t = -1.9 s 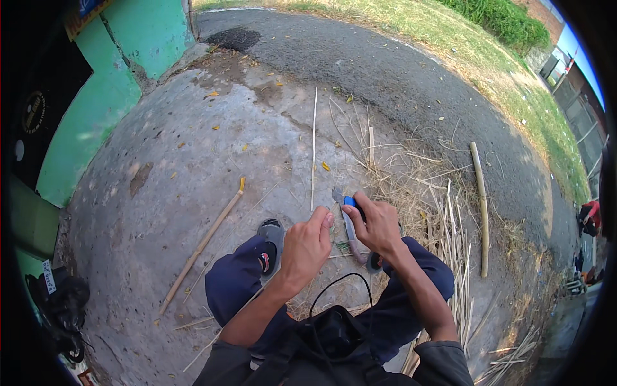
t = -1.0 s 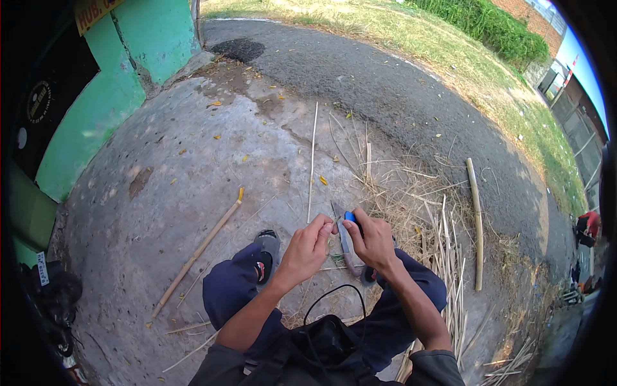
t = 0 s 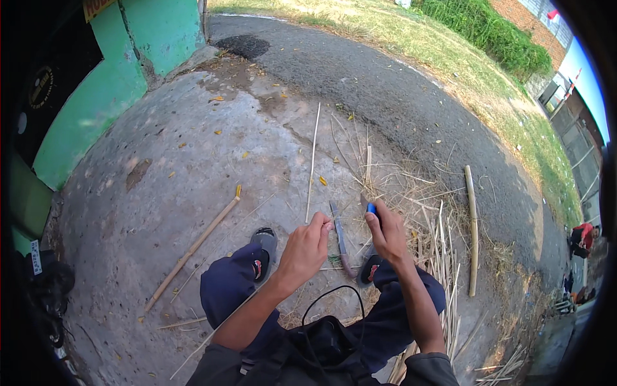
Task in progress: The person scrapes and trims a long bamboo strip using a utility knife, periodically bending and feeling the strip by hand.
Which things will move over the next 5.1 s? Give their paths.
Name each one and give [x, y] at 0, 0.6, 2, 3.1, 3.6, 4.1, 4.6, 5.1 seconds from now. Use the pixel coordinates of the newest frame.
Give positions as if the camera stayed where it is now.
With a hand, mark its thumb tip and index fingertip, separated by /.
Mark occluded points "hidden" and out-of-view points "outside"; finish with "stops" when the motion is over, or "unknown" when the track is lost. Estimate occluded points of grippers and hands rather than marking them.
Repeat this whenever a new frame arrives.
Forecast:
blue utility knife: [371, 208] [354, 214] [381, 192] [366, 200] [357, 216] [350, 215] [386, 202] [357, 221]
long thin bamboo strip: [257, 290] [262, 293] [264, 292] [264, 292] [262, 291] [263, 292] [261, 291] [270, 292]
left hand: [329, 224]/[327, 225] [331, 227]/[332, 227] [336, 232]/[337, 231] [334, 230]/[335, 236] [330, 226]/[334, 227] [330, 227]/[329, 230] [327, 228]/[329, 229] [339, 232]/[339, 231]
right hand: [371, 211]/[375, 211] [351, 219]/[360, 220] [377, 195]/[386, 205] [362, 204]/[370, 210] [352, 222]/[361, 220] [348, 216]/[359, 219] [383, 206]/[383, 211] [351, 227]/[359, 226]

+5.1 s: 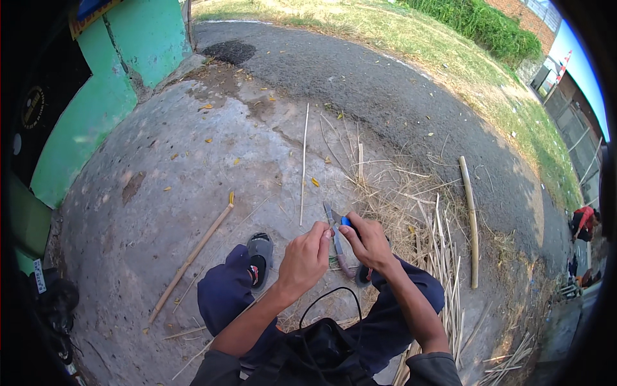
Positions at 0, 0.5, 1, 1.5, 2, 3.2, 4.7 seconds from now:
blue utility knife: [345, 221] [379, 184] [370, 211] [412, 205] [485, 209] [413, 204] [356, 219]
long thin bamboo strip: [260, 297] [259, 297] [254, 298] [269, 208] [374, 110] [282, 264] [285, 286]
left hand: [326, 234]/[327, 233] [327, 229]/[326, 230] [326, 236]/[324, 235] [355, 217]/[358, 197] [266, 188]/[243, 167] [358, 235]/[357, 225] [334, 223]/[338, 231]
right hand: [339, 228]/[348, 226] [374, 182]/[378, 192] [352, 217]/[356, 203] [390, 200]/[390, 203] [478, 194]/[474, 199] [396, 201]/[394, 208] [348, 224]/[360, 225]

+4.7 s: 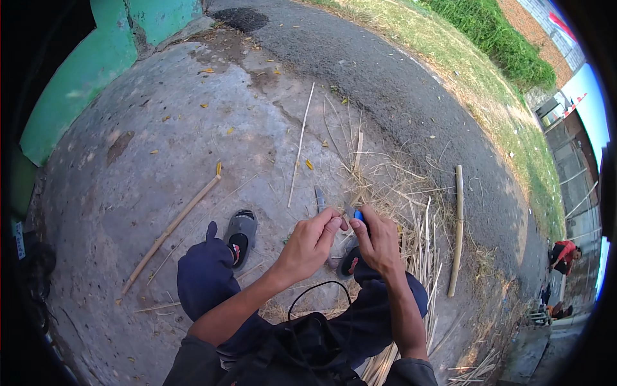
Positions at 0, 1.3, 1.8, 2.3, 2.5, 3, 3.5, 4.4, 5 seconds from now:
blue utility knife: [359, 215] [354, 210] [403, 171] [350, 217] [347, 214] [361, 189] [358, 206] [340, 201] [358, 202]
long thin bamboo strip: [275, 281] [270, 304] [277, 309] [264, 311] [265, 312] [264, 305] [260, 308] [260, 308] [273, 296]
left hand: [337, 218]/[339, 226] [337, 223]/[342, 220] [341, 240]/[344, 237] [333, 226]/[336, 229] [332, 224]/[333, 226] [328, 221]/[329, 221] [327, 217]/[333, 226] [322, 213]/[320, 222] [321, 217]/[326, 225]
right hand: [351, 220]/[361, 222] [350, 216]/[355, 211] [403, 172]/[401, 182] [346, 222]/[352, 218] [342, 222]/[349, 218] [357, 194]/[364, 198] [352, 211]/[355, 206] [335, 209]/[345, 205] [356, 206]/[360, 202]

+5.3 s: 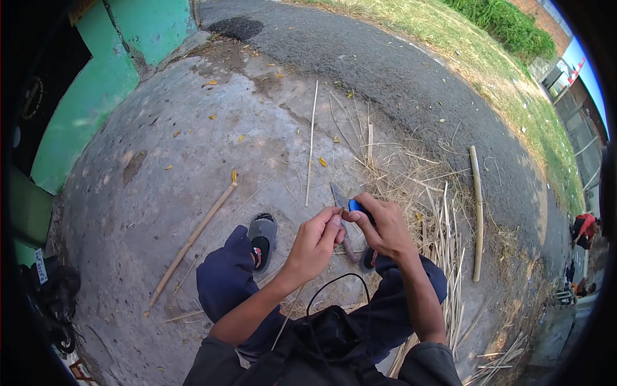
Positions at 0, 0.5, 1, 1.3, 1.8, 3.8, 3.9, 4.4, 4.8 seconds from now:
blue utility knife: [354, 206] [358, 200] [360, 209] [355, 208] [424, 153] [360, 210] [365, 205] [363, 212] [363, 211]
long thin bamboo strip: [298, 292] [287, 304] [282, 306] [285, 305] [294, 309] [300, 303] stops
left hand: [340, 216]/[349, 218] [340, 221]/[342, 225] [339, 217]/[345, 220] [338, 216]/[341, 226] [354, 240]/[356, 247] [344, 221]/[349, 231] stops
right hand: [350, 215]/[356, 205] [352, 209]/[361, 204] [356, 218]/[362, 212] [351, 216]/[359, 210] [422, 155]/[425, 166] [355, 220]/[367, 214] [360, 211]/[372, 207] [359, 218]/[369, 213] [357, 219]/[367, 213]

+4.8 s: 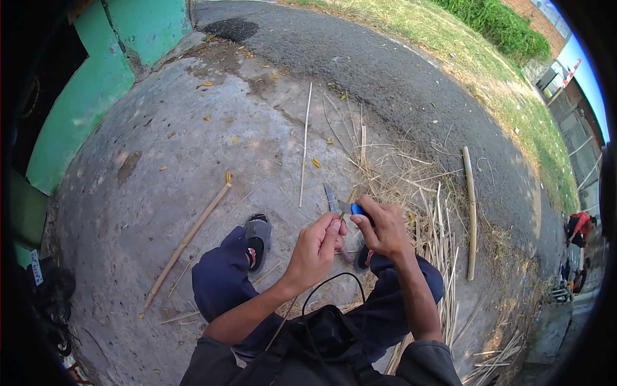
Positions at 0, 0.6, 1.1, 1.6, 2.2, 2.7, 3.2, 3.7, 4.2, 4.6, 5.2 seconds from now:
blue utility knife: [356, 209] [409, 170] [361, 207] [354, 201] [403, 175] [360, 205] [358, 202] [415, 178] [358, 205] [356, 207] [413, 175]
long thin bamboo strip: [295, 301] [295, 301] [298, 294] [290, 302] [302, 288] [300, 290] [291, 293] [289, 296] [291, 293] stops
left hand: [339, 222]/[343, 233] [342, 229]/[347, 239] [341, 221]/[346, 231] [334, 217]/[335, 226] [338, 221]/[344, 226] [346, 218]/[348, 221] [343, 217]/[341, 220] [340, 218]/[344, 223] [341, 215]/[345, 217] [344, 217]/[347, 221] [341, 221]/[348, 234]
right hand: [351, 217]/[360, 212] [407, 173]/[406, 182] [356, 215]/[366, 211] [350, 208]/[362, 205] [405, 177]/[404, 182] [358, 213]/[365, 208] [354, 209]/[364, 206] [417, 180]/[413, 183] [356, 213]/[364, 208] [354, 214]/[362, 209] [410, 177]/[409, 184]

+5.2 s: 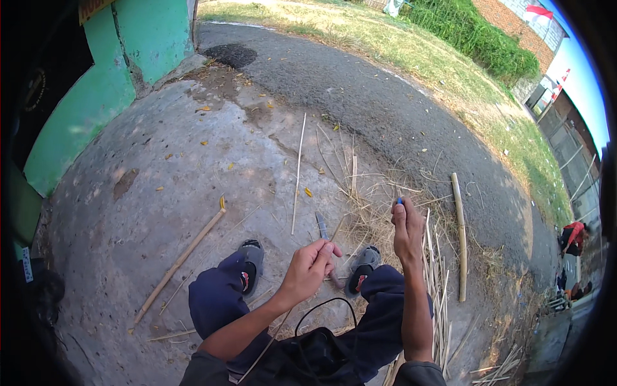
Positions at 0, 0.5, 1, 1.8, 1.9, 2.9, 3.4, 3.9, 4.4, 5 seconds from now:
blue utility knife: [399, 202] [348, 235] [385, 210] [350, 227] [348, 226] [350, 227] [378, 211] [347, 227] [334, 220] [360, 222]
left hand: [332, 246]/[338, 258] [334, 241]/[343, 253] [336, 245]/[341, 256] [333, 240]/[333, 254] [331, 239]/[331, 252] [331, 243]/[332, 253] [328, 240]/[335, 248] [331, 242]/[334, 250] [321, 238]/[322, 245] [327, 239]/[332, 245]
right hand: [395, 203]/[395, 211] [344, 241]/[352, 237] [382, 212]/[382, 217] [346, 233]/[356, 231] [344, 231]/[354, 229] [344, 232]/[353, 230] [376, 214]/[376, 216] [343, 233]/[351, 229] [340, 216]/[349, 216] [361, 225]/[362, 220]

